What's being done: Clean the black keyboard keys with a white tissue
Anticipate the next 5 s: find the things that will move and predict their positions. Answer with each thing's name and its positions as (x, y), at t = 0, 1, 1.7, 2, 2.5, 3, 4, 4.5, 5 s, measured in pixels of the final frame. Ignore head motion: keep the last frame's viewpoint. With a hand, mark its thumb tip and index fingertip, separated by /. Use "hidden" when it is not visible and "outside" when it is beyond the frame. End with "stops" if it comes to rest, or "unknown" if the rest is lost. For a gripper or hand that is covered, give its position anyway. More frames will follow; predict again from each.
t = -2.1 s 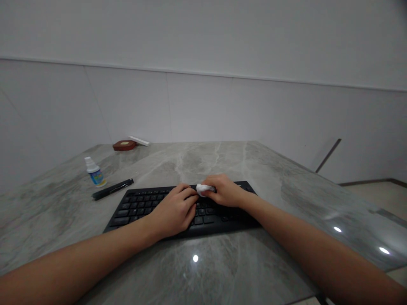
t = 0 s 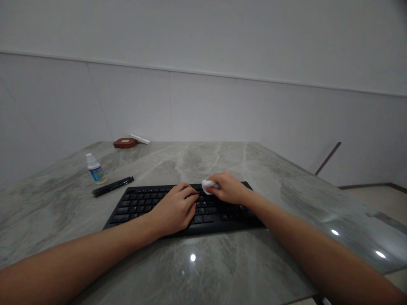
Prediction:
white tissue: (208, 186) (208, 188) (206, 190) (206, 190) (211, 177) (212, 179) (205, 186) stops
left hand: (197, 203)/(203, 199) (196, 204)/(203, 199) (196, 205)/(203, 201) (196, 205)/(204, 200) (199, 206)/(207, 195) (202, 211)/(210, 200) unknown

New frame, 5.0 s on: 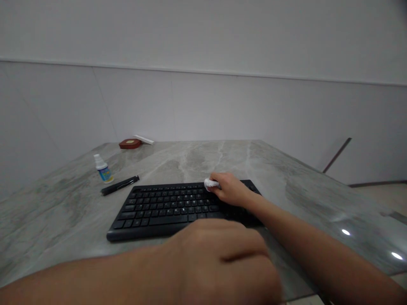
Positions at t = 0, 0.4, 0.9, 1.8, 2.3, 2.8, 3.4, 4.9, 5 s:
left hand: (237, 261)/(239, 265) (197, 193)/(204, 192) (198, 196)/(204, 194) stops
right hand: (211, 187)/(211, 187) (213, 184)/(213, 185) (207, 186)/(205, 188) (207, 189)/(205, 191) (221, 186)/(221, 189) (217, 188)/(217, 191) (213, 189)/(212, 191) stops

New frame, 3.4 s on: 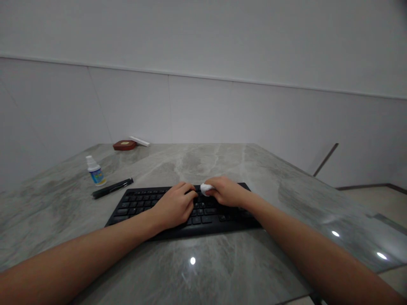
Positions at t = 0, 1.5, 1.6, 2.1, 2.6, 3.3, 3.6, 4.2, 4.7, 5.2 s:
white tissue: (205, 188) (206, 188) (205, 184) (210, 185) (206, 187) (212, 184) (214, 183) (210, 184) (204, 184) (213, 183)
right hand: (208, 192)/(207, 194) (207, 192)/(207, 195) (207, 190)/(206, 192) (213, 189)/(214, 191) (208, 191)/(207, 193) (217, 187)/(216, 189) (219, 187)/(218, 188) (214, 188)/(212, 191) (207, 188)/(205, 191) (216, 187)/(219, 188)

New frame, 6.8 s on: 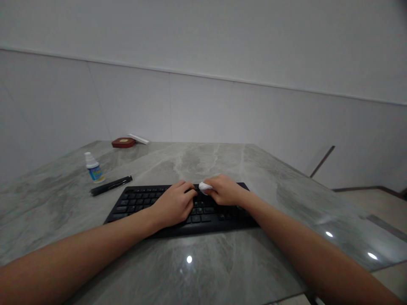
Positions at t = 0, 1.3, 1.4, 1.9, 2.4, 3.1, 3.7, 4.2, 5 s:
white tissue: (205, 186) (206, 188) (207, 188) (214, 187) (211, 185) (211, 186) (217, 184) (216, 186) (207, 188)
right hand: (206, 191)/(207, 193) (207, 194)/(208, 196) (208, 193)/(209, 196) (218, 193)/(218, 196) (214, 190)/(215, 191) (216, 190)/(216, 191) (218, 189)/(219, 190) (218, 192)/(219, 194) (210, 192)/(209, 195)

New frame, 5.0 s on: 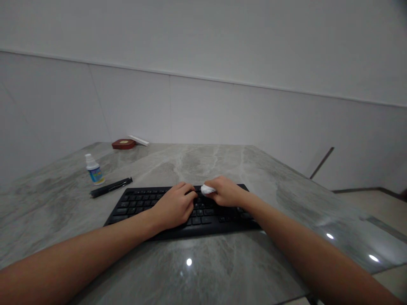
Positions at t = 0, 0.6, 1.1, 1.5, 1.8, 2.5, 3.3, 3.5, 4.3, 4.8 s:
white tissue: (207, 189) (209, 186) (206, 188) (213, 186) (231, 176) (226, 178) (209, 186) (208, 191) (208, 187) (209, 185)
black keyboard: (185, 210) (185, 210) (185, 210) (185, 210) (185, 210) (184, 212) (173, 213) stops
left hand: (193, 200)/(198, 200) (193, 200)/(199, 199) (193, 200)/(198, 200) (193, 200)/(198, 199) (202, 211)/(206, 204) (211, 239)/(212, 206) stops
right hand: (210, 194)/(210, 196) (211, 191)/(212, 193) (208, 193)/(208, 195) (217, 193)/(216, 195) (233, 183)/(231, 185) (227, 183)/(225, 183) (210, 192)/(211, 194) (211, 196)/(211, 198) (211, 193)/(211, 193) (214, 190)/(212, 191)

